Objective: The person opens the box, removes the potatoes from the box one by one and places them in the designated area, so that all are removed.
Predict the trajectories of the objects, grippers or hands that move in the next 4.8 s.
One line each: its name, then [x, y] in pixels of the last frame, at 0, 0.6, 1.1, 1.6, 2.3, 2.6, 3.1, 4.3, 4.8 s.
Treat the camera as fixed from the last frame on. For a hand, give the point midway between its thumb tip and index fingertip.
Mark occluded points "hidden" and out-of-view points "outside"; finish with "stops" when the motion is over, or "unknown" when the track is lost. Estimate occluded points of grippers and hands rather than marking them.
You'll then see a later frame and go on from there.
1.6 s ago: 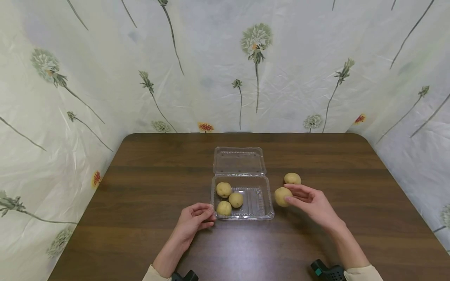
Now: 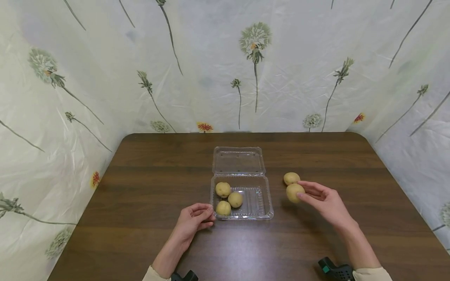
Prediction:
yellow potato: [295, 193] [300, 191] [303, 189] [305, 186] [308, 185] stops
right hand: [304, 186] [308, 185] [312, 183] [315, 181] [317, 180] stops

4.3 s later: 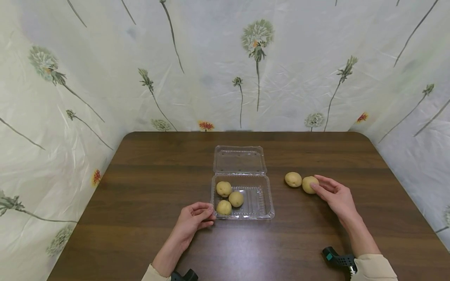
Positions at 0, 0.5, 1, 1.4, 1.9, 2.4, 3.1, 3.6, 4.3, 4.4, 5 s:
right hand: [318, 179] [319, 177] [321, 176] [320, 175] [321, 175] [324, 176] [329, 182] [325, 186] [311, 193] [309, 194] [301, 194]

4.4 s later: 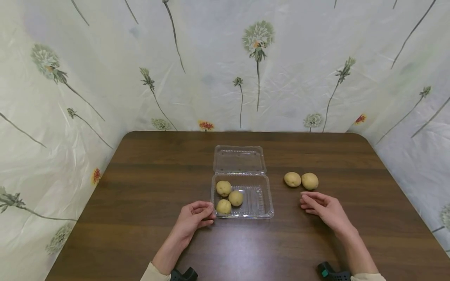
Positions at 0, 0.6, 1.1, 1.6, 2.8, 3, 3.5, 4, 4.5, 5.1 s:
right hand: [308, 193] [300, 193] [294, 193] [288, 191] [274, 191] [271, 192] [263, 194] [260, 192] [252, 192] [248, 191]

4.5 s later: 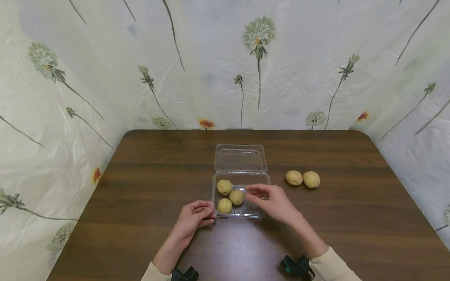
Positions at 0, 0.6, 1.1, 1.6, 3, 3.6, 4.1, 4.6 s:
right hand: [253, 191] [249, 190] [246, 190] [244, 190] [242, 192] [241, 192] [241, 191] [245, 192]

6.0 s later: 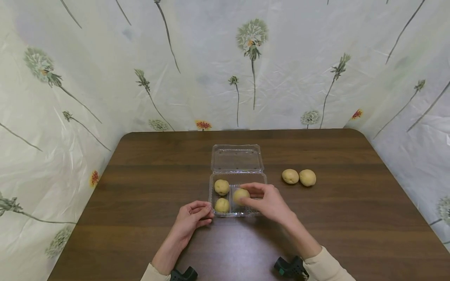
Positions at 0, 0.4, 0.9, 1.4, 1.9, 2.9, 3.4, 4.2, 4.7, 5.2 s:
yellow potato: [241, 197] [244, 197] [248, 195] [255, 196] [264, 195] [275, 195] [279, 194] [286, 194] stops
right hand: [248, 192] [250, 192] [255, 190] [262, 190] [270, 189] [281, 189] [286, 188] [292, 188] stops

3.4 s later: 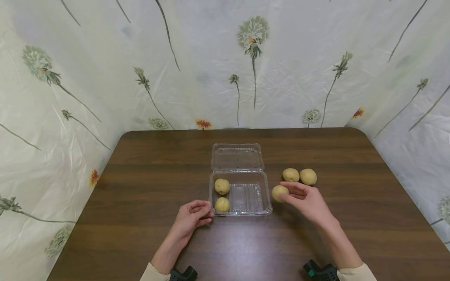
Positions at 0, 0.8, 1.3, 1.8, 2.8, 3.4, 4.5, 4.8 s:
yellow potato: [280, 194] [287, 194] [289, 194] [290, 193] stops
right hand: [286, 188] [292, 187] [295, 187] [296, 186] [301, 184] [307, 186] [293, 208] [288, 208]

